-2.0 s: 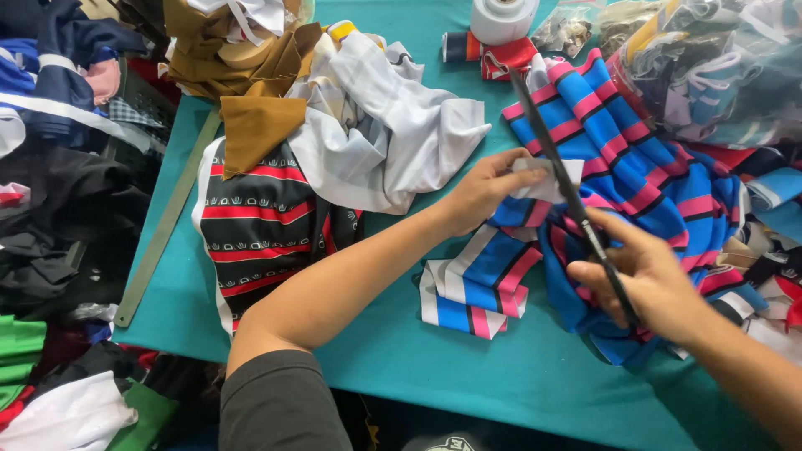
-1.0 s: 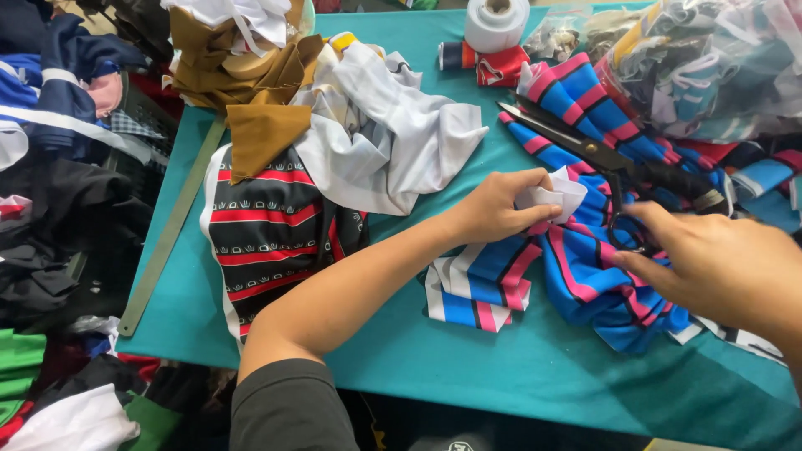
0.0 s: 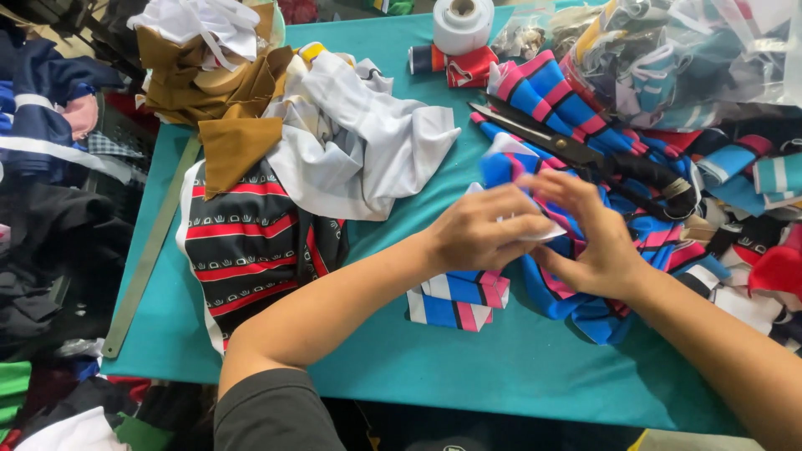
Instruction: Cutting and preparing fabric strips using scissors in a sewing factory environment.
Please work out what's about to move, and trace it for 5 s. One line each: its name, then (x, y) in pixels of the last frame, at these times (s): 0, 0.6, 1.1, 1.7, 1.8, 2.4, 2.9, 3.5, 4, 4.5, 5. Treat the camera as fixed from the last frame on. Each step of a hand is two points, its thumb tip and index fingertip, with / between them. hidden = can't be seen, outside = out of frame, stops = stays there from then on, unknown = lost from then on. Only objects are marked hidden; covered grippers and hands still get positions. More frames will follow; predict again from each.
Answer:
blue, pink and white fabric strip: (504, 188) (523, 220) (534, 230) (532, 220) (535, 221) (542, 215) (551, 216) (547, 221) (534, 207) (529, 204) (525, 221)
left hand: (547, 234)/(553, 233) (501, 156)/(510, 147) (479, 135)/(475, 105) (506, 170)/(497, 141) (506, 172)/(506, 139) (500, 179)/(514, 142) (513, 204)/(514, 207) (518, 199)/(543, 204) (541, 213)/(535, 204) (515, 166)/(513, 159) (465, 163)/(462, 135)
right hand: (525, 246)/(546, 170) (523, 248)/(518, 243) (548, 248)/(527, 244) (567, 252)/(532, 237) (568, 243)/(536, 221) (576, 236)/(550, 223) (570, 233)/(548, 204) (535, 217)/(533, 209) (543, 225)/(537, 209) (529, 259)/(517, 257) (549, 251)/(541, 258)

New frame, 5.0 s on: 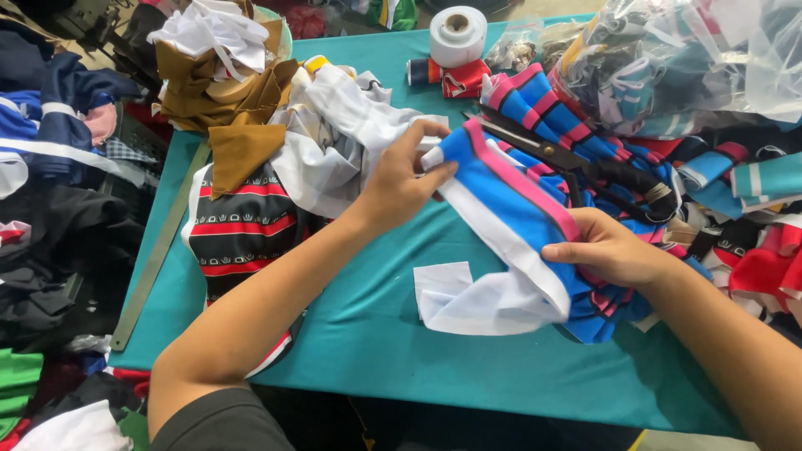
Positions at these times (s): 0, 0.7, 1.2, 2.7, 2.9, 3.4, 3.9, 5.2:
blue, pink and white fabric strip: (511, 219) (495, 277) (504, 284) (534, 248) (541, 233) (550, 223) (521, 259) (552, 191)
left hand: (455, 165)/(453, 139) (416, 258)/(403, 241) (491, 254)/(496, 252) (465, 210)/(464, 206) (458, 207)/(458, 202) (462, 200)/(468, 190) (496, 257)/(520, 246) (467, 200)/(464, 198)
right hand: (533, 247)/(526, 254) (532, 263)/(511, 267) (527, 275)/(504, 276) (604, 291)/(618, 285) (631, 246)/(628, 254) (616, 229)/(587, 190) (545, 300)/(506, 270) (688, 140)/(679, 144)

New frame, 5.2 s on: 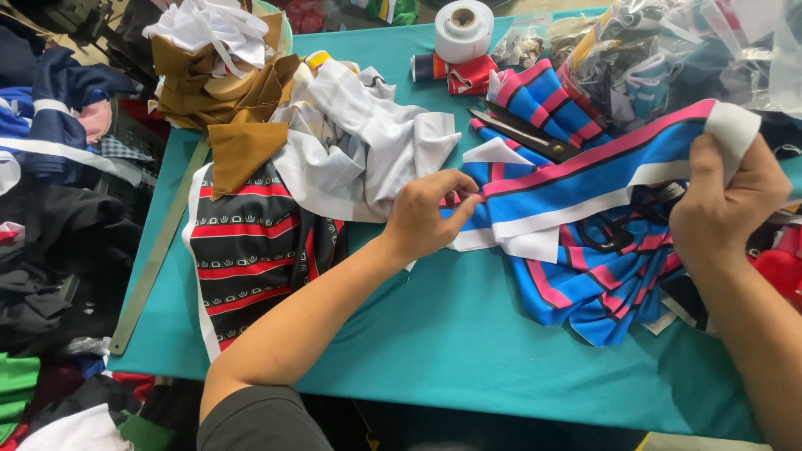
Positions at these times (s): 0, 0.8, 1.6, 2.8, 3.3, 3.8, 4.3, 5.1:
blue, pink and white fabric strip: (564, 188) (570, 186) (542, 176) (485, 204) (491, 209) (458, 194) (448, 197) (446, 198)
left hand: (478, 198)/(474, 195) (448, 186)/(459, 178) (401, 171)/(419, 132) (458, 177)/(463, 155) (485, 200)/(483, 197) (498, 218)/(500, 198) (504, 235)/(526, 217) (507, 236)/(521, 193)
right hand: (705, 136)/(695, 140) (742, 129)/(731, 128) (659, 148)/(668, 135) (544, 231)/(556, 221) (553, 213)/(557, 210) (543, 220)/(541, 201) (528, 225)/(529, 217) (522, 237)/(519, 228)

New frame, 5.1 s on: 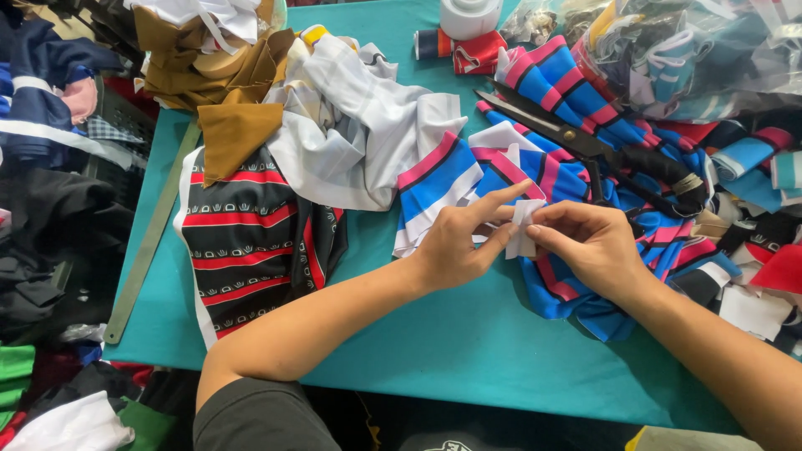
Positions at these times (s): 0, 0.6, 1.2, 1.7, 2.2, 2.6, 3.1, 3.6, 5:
blue, pink and white fabric strip: (449, 188) (447, 185) (450, 180) (449, 178) (448, 177) (447, 176) (449, 178) (447, 179) (496, 214)
left hand: (512, 229)/(529, 185) (511, 227)/(523, 176) (508, 218)/(514, 209) (504, 225)/(517, 204) (504, 217)/(509, 205) (506, 219)/(512, 202) (510, 215)/(511, 214) (528, 234)/(535, 204) (484, 199)/(471, 201)
right hand: (528, 230)/(525, 221) (532, 230)/(531, 203) (541, 207)/(538, 205) (544, 211)/(545, 204) (541, 212)/(542, 202) (538, 215)/(544, 209) (546, 209)/(542, 201) (533, 221)/(534, 213) (574, 225)/(564, 154)

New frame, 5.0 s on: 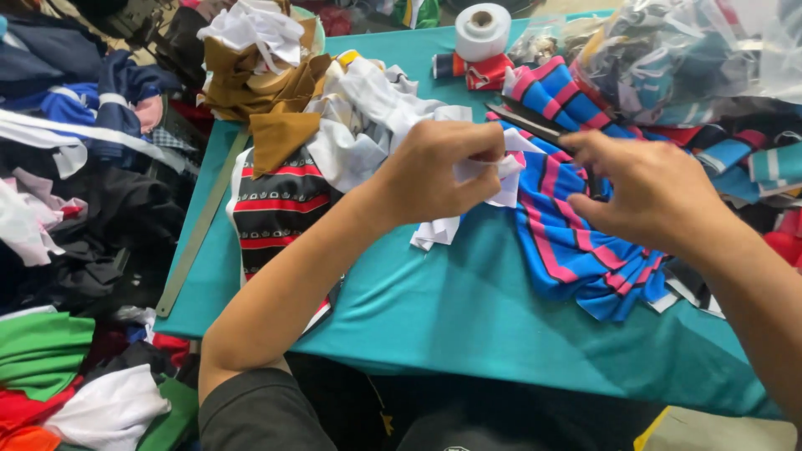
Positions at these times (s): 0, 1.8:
blue, pink and white fabric strip: (499, 178) (436, 133)
right hand: (571, 204)/(562, 143) (517, 289)/(509, 273)

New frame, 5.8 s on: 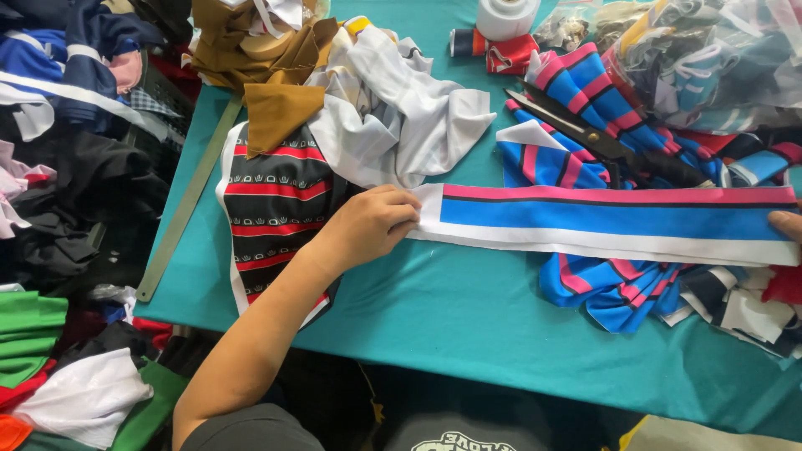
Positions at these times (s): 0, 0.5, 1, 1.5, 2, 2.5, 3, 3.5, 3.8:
blue, pink and white fabric strip: (601, 222) (598, 224) (604, 227) (604, 229) (562, 236) (477, 238) (466, 234) (476, 230) (477, 228)
left hand: (414, 222)/(409, 224) (402, 228)/(395, 225) (427, 229)/(431, 214) (585, 273)/(581, 252) (506, 223)/(502, 221) (434, 207)/(438, 188) (403, 219)/(416, 179) (414, 213)/(410, 197) (415, 221)/(415, 204)

